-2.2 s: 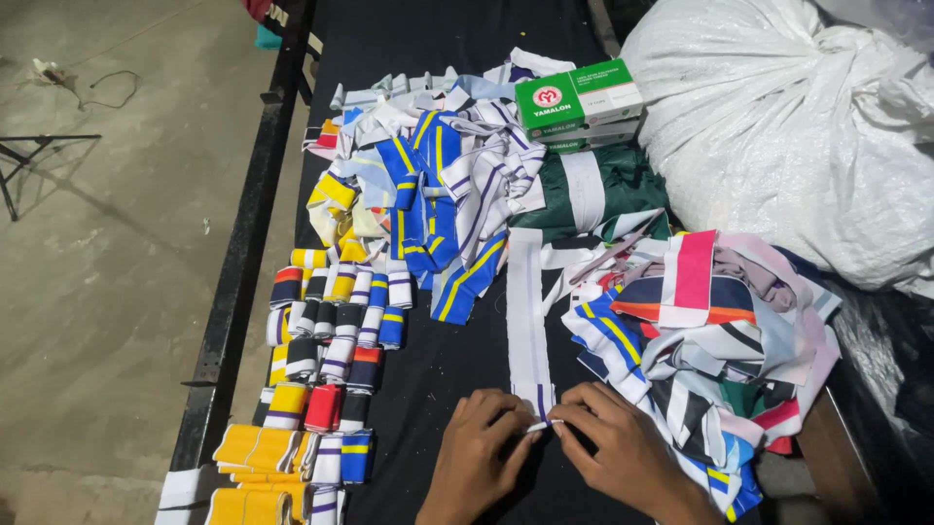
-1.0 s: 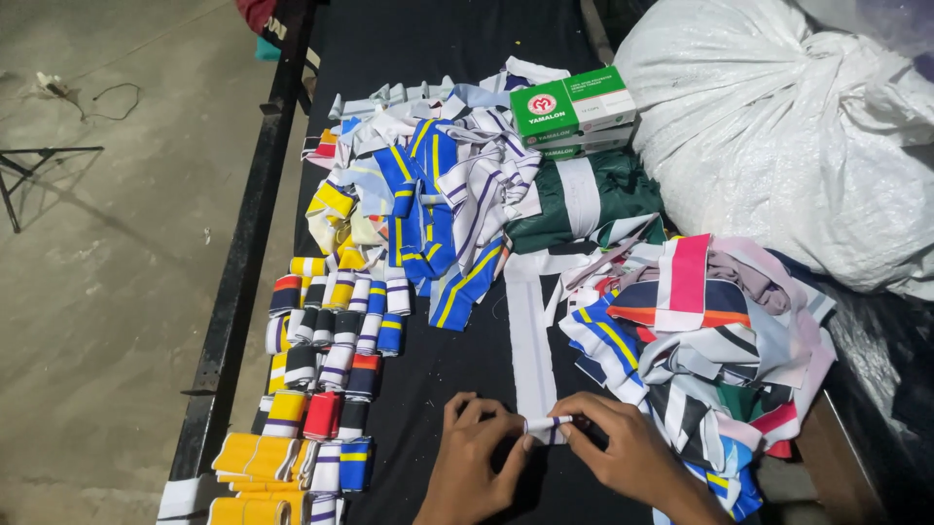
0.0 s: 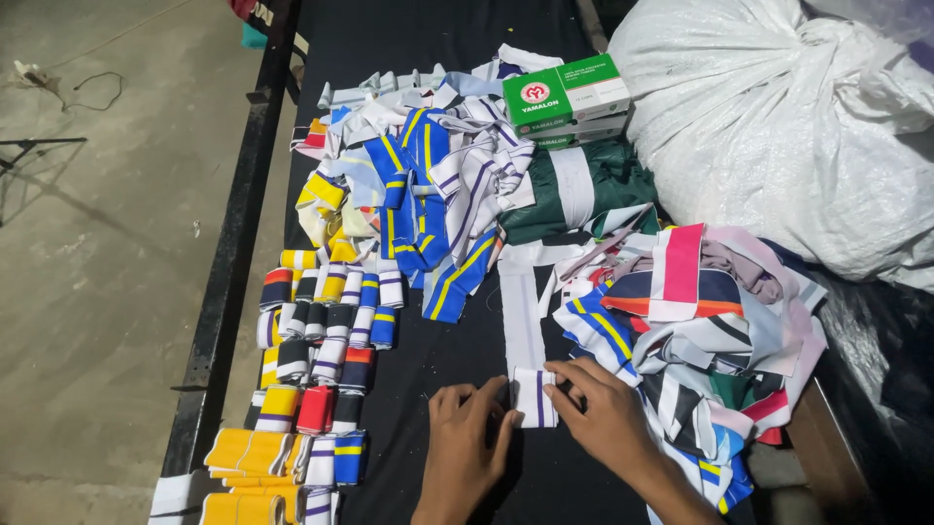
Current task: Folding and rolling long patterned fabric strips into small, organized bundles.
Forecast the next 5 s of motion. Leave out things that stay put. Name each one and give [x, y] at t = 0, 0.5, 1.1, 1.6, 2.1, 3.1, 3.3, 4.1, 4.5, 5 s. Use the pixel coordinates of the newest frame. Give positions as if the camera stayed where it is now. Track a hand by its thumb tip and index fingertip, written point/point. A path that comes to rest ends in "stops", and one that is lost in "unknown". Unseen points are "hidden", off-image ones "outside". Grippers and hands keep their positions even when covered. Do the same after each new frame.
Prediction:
white fabric strip with purple stripe: [527, 353] [528, 352] [527, 351] [526, 354] [525, 364] [522, 381] [522, 380] [524, 400] [523, 393] [523, 391]
left hand: [515, 413]/[505, 382] [500, 408]/[508, 385] [506, 419]/[516, 410] [517, 426]/[522, 415] [527, 429]/[531, 424] [499, 412]/[504, 397] [486, 417]/[502, 399] [524, 434]/[517, 420] [503, 411]/[485, 365] [498, 402]/[500, 374]
right hand: [547, 390]/[545, 365] [564, 392]/[553, 359] [554, 426]/[548, 412] [551, 427]/[544, 420] [556, 424]/[545, 414] [548, 440]/[540, 418] [545, 439]/[538, 416] [550, 424]/[539, 413] [553, 386]/[551, 341] [539, 383]/[535, 373]

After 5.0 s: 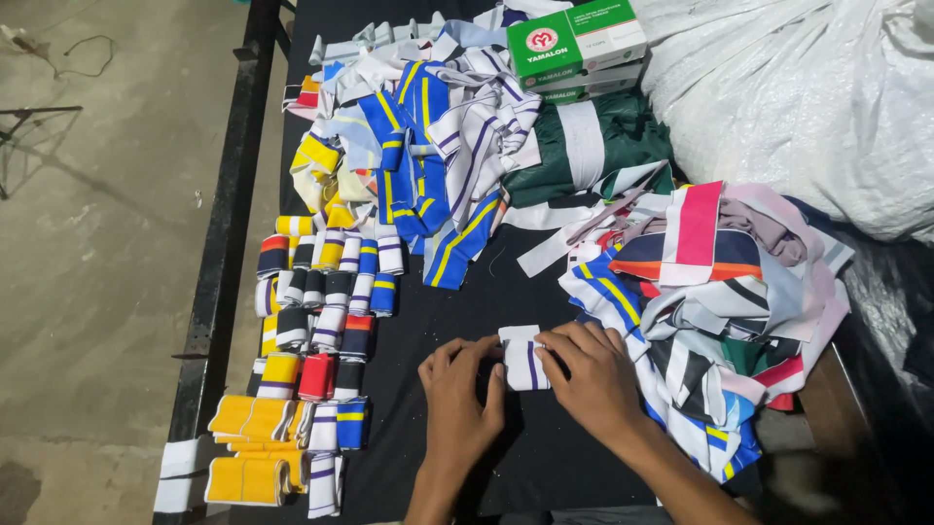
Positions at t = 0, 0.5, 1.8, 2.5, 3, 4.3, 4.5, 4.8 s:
white fabric strip with purple stripe: [524, 357] [519, 349] [538, 402] [536, 401] [540, 412] [424, 387] [358, 468] [343, 491]
left hand: [498, 368]/[500, 340] [497, 373]/[506, 354] [513, 380]/[508, 354] [520, 384]/[524, 374] [528, 413]/[514, 411] unknown
right hand: [541, 350]/[537, 339] [540, 353]/[532, 330] [547, 379]/[541, 356] [545, 386]/[544, 377] [553, 435]/[555, 420] [441, 383]/[424, 373] [359, 455]/[351, 445] [349, 471]/[353, 468]

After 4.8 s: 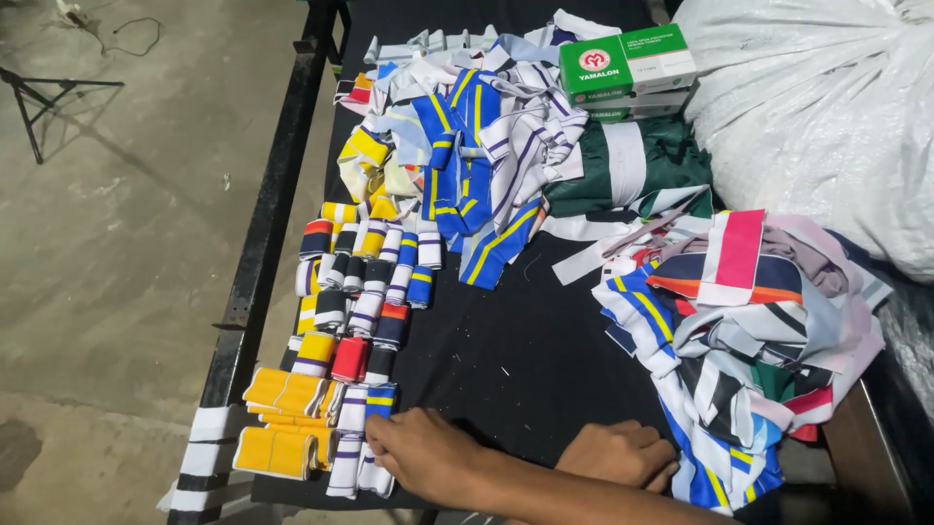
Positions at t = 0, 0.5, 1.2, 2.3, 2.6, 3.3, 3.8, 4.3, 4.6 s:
white fabric strip with purple stripe: [375, 471] [370, 472] [389, 456] stops
blue fabric strip with yellow stripe: [498, 246] [498, 246] [518, 246] [583, 283] [567, 257] [581, 292] [585, 291] [591, 297] [591, 295]
left hand: [674, 462]/[653, 461] [676, 466]/[663, 464] [620, 426]/[606, 437] [559, 375]/[549, 370] [526, 366]/[540, 350] [566, 398]/[574, 395] [566, 388]/[566, 397] [574, 381]/[577, 372] [571, 376]/[573, 354]
right hand: [379, 453]/[384, 451] [378, 470]/[377, 459] [511, 315]/[497, 298] [680, 205]/[673, 194] [636, 308]/[637, 271] [578, 424]/[563, 390] [578, 407]/[575, 406] [586, 395]/[581, 397] [592, 386]/[592, 387]

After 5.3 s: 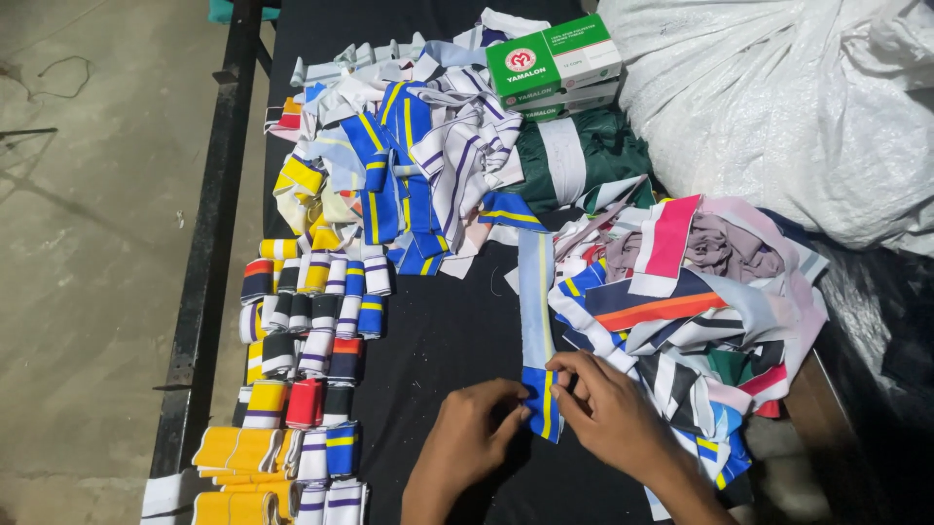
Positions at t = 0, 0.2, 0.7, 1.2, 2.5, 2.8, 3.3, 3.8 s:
left hand: [528, 409]/[530, 394] [533, 424]/[540, 410] [522, 419]/[531, 407] [540, 438]/[541, 423] [543, 436]/[547, 426] [536, 436]/[539, 424] [535, 444]/[532, 431] [535, 452]/[524, 442]
right hand: [557, 386]/[551, 369] [558, 393]/[544, 371] [547, 450]/[551, 433] [556, 436]/[555, 435] [555, 436]/[549, 430] stops

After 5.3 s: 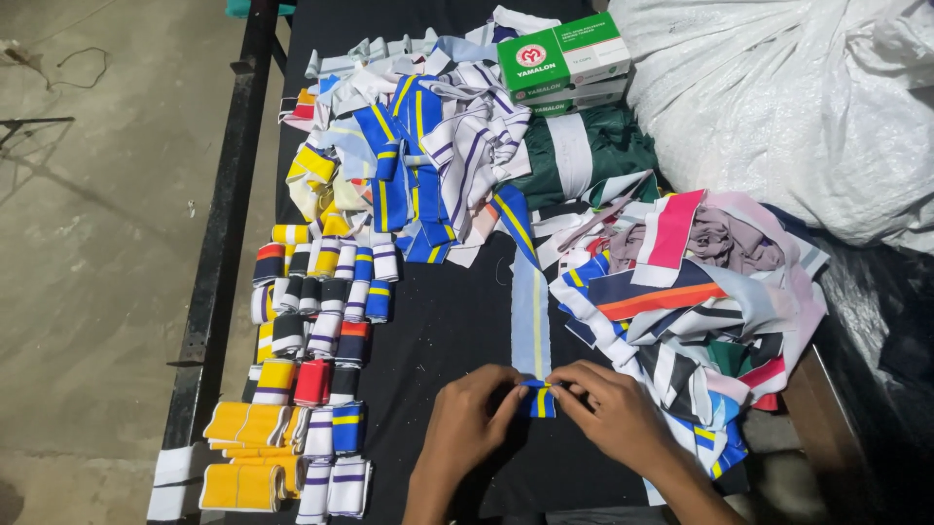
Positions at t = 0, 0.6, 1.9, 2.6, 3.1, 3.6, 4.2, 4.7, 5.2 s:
blue fabric strip with yellow stripe: [530, 306] [531, 305] [529, 326] [531, 331] [532, 331] [531, 341] [538, 350] [540, 353] [534, 423]
left hand: [524, 389]/[521, 385] [506, 373]/[508, 357] [514, 425]/[520, 424] [501, 388]/[511, 371] [506, 389]/[519, 381] [529, 426]/[531, 416] [530, 434]/[533, 423] [531, 424]/[537, 410] [537, 405]/[532, 407]
right hand: [553, 395]/[549, 386] [550, 406]/[544, 387] [548, 426]/[537, 419] [556, 395]/[547, 369] [548, 426]/[540, 407] [541, 415]/[540, 410] [575, 358]/[560, 326] [540, 488]/[516, 480] [567, 467]/[526, 391]

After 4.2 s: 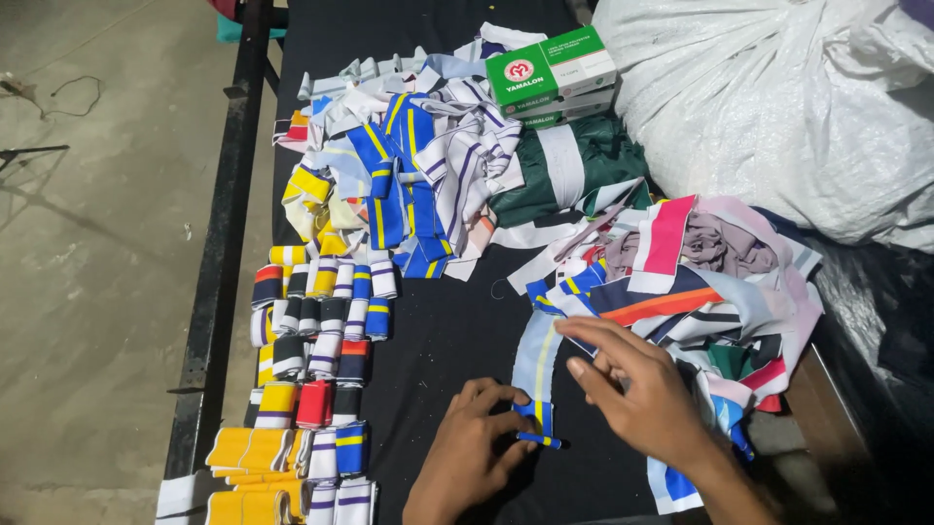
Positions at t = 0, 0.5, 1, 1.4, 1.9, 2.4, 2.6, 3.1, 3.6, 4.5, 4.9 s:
blue fabric strip with yellow stripe: [537, 360] [539, 363] [535, 436] [548, 370] [501, 349] [494, 352] [495, 353] [490, 340] [490, 341] [493, 341] [494, 357]
left hand: [532, 445]/[535, 434] [533, 436]/[538, 421] [536, 419]/[532, 420] [552, 387]/[550, 379] [530, 439]/[532, 425] [528, 435]/[531, 427] [524, 436]/[529, 429] [495, 396]/[472, 358] [485, 401]/[482, 382] [499, 424]/[498, 406] [513, 431]/[507, 424]
right hand: [573, 368]/[556, 336] [541, 504]/[517, 497] [569, 480]/[526, 404] [505, 343]/[493, 328] [563, 350]/[535, 340] [563, 453]/[524, 420] [546, 451]/[522, 416] [543, 389]/[527, 351] [531, 385]/[519, 360] [529, 412]/[521, 393] [536, 413]/[529, 404]

